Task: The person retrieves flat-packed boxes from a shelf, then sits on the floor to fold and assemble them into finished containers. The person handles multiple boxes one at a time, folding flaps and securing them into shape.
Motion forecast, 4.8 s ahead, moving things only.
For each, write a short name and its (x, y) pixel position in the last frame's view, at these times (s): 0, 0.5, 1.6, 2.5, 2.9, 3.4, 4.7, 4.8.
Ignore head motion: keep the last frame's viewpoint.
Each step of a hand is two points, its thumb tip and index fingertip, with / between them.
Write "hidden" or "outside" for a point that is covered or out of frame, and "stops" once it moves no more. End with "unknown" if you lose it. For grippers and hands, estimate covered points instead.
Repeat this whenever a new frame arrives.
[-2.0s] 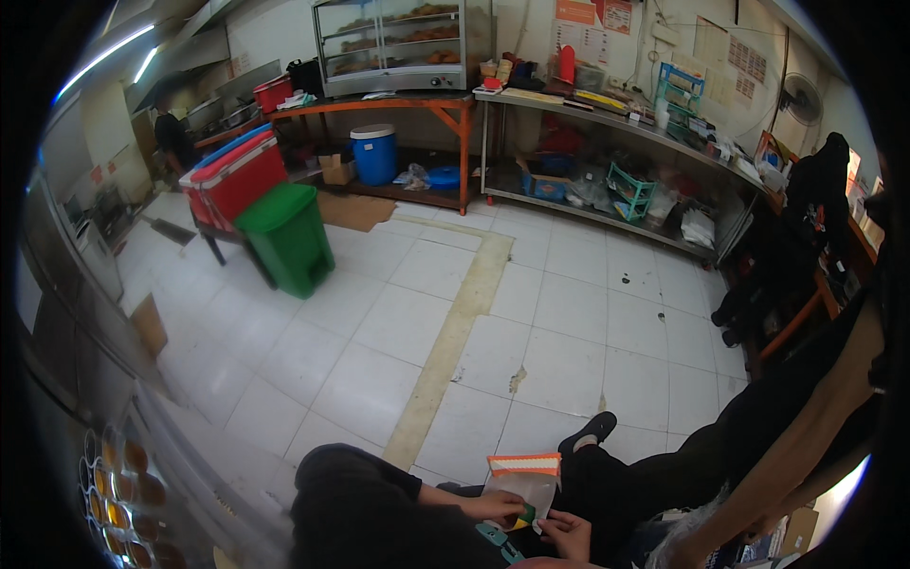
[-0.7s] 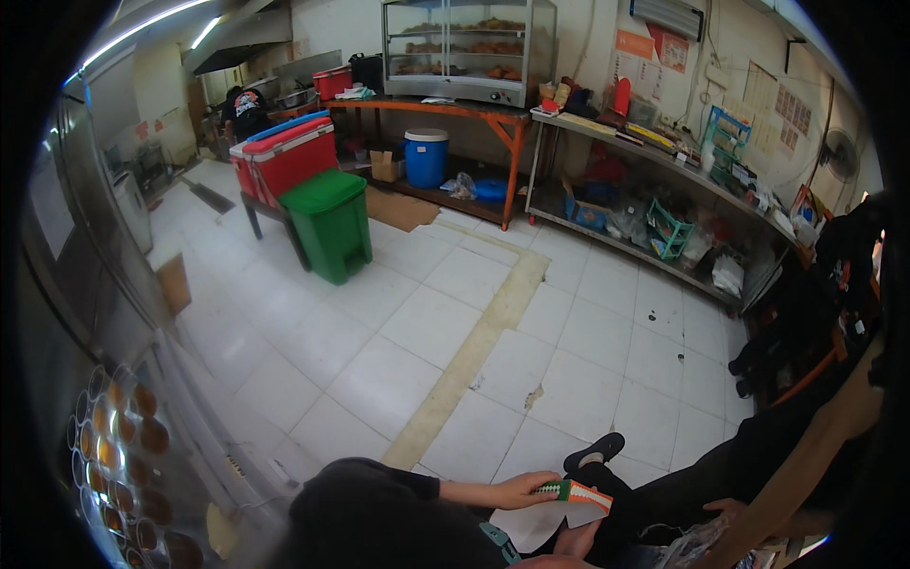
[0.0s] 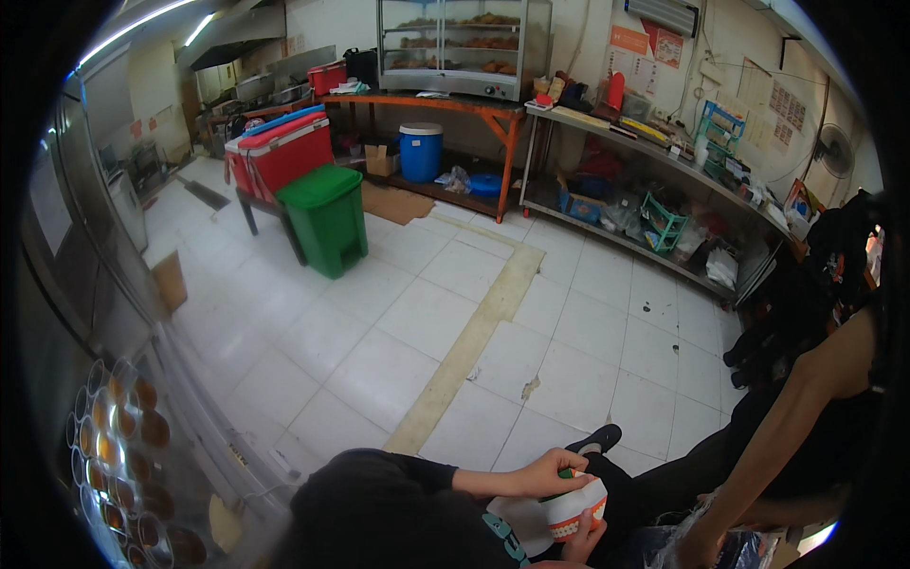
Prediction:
yellow, white and green printed food box: (557, 512) (578, 519) outside hidden outside outside (580, 527) (579, 529)
left hand: (589, 479)/(574, 484) (574, 509)/(571, 516) (597, 459)/(618, 445) (616, 568)/(628, 566) outside outside (568, 521)/(580, 497) (564, 528)/(580, 501)
right hand: (589, 510)/(592, 509) (617, 513)/(600, 495) outside unknown

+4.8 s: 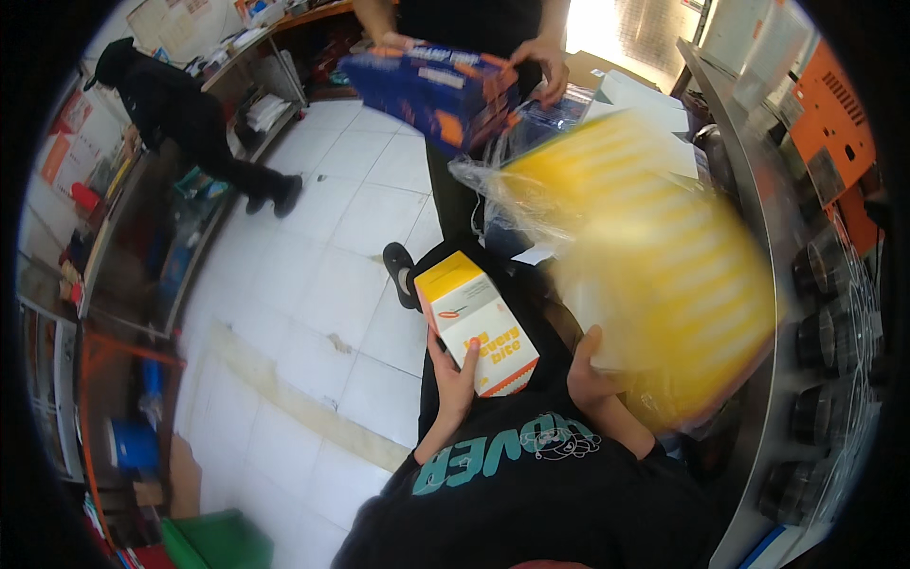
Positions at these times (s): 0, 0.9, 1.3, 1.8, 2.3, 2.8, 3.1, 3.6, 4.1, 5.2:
yellow food box with white interior: (654, 270) (468, 304) (476, 305) (462, 295) (494, 295) (696, 325) hidden hidden hidden hidden
flat printed box blank with white inside: (643, 105) (643, 105) (643, 105) (643, 105) (643, 105) (643, 105) (643, 105) (641, 129) (657, 143) (682, 170)
stack of flat white box blanks: (643, 111) (643, 111) (643, 111) (643, 111) (643, 111) (643, 111) (643, 111) (638, 140) (652, 149) (678, 180)
left hand: (473, 344)/(444, 324) (454, 347)/(458, 321) (430, 321)/(457, 320) (410, 367)/(414, 318) (428, 371)/(437, 314) (590, 376)/(605, 294) (583, 371)/(606, 300) (553, 364)/(557, 300) (537, 364)/(542, 311) (547, 360)/(552, 318)
right hand: (576, 338)/(623, 321) (501, 371)/(471, 368) (501, 399)/(478, 389) (473, 360)/(501, 262) (504, 372)/(564, 251) (710, 339)/(719, 311) (725, 385)/(739, 392) (637, 206)/(639, 154) (653, 206)/(646, 177) (695, 227)/(696, 223)

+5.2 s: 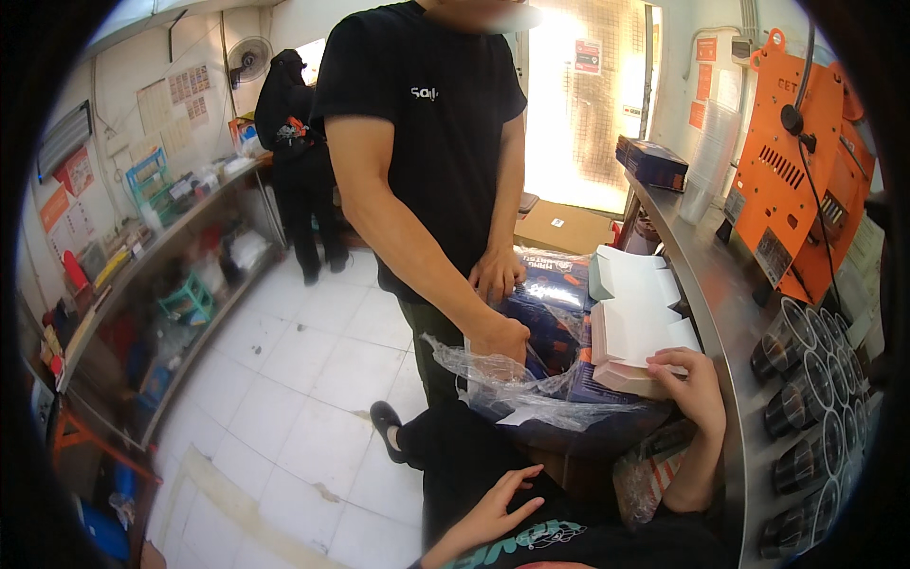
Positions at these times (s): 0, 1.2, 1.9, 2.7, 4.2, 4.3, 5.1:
flat printed box blank with white inside: (640, 313) (475, 354) (369, 443) (398, 435) (480, 484) (481, 490) (420, 495)
left hand: (540, 502)/(540, 467) (478, 537)/(438, 476) (369, 547)/(371, 545) (377, 530)/(377, 526) (390, 532)/(389, 527) (390, 529)/(390, 525) (389, 526)/(384, 521)
right hand: (656, 366)/(656, 361) (496, 523)/(478, 523) (382, 531)/(378, 526) (392, 530)/(382, 520) (422, 506)/(413, 493) (422, 507)/(413, 494) (412, 525)/(408, 509)

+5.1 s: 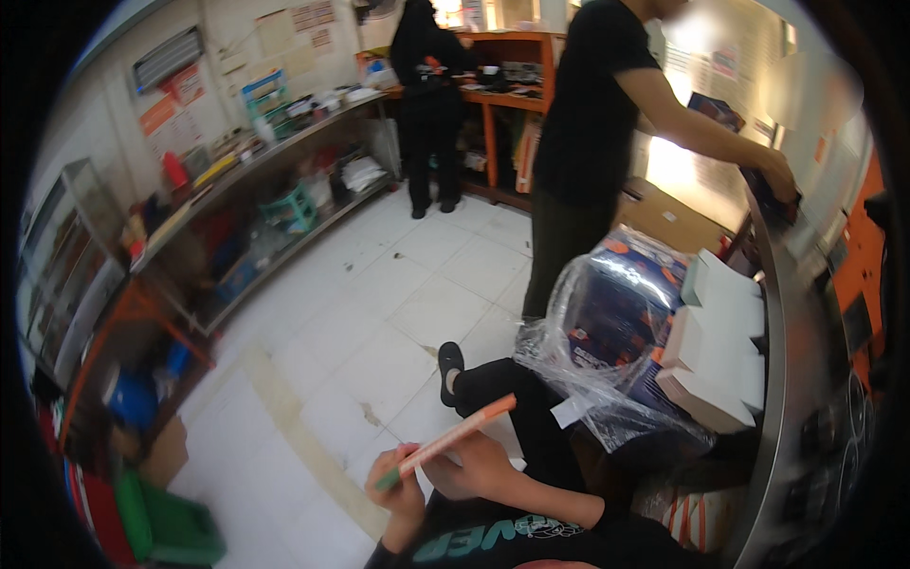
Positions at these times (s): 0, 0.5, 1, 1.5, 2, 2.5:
flat printed box blank with white inside: (452, 438) (478, 416) (501, 429) (470, 434) (447, 442) (437, 431)
left hand: (409, 455)/(407, 449) (430, 465)/(414, 465) (437, 490)/(435, 444) (424, 467)/(413, 439) (386, 432)/(390, 425) (411, 439)/(400, 435)
right hand: (432, 463)/(435, 447) (450, 465)/(454, 459) (446, 456)/(445, 437) (430, 456)/(429, 435) (453, 435)/(449, 427) (450, 453)/(448, 437)

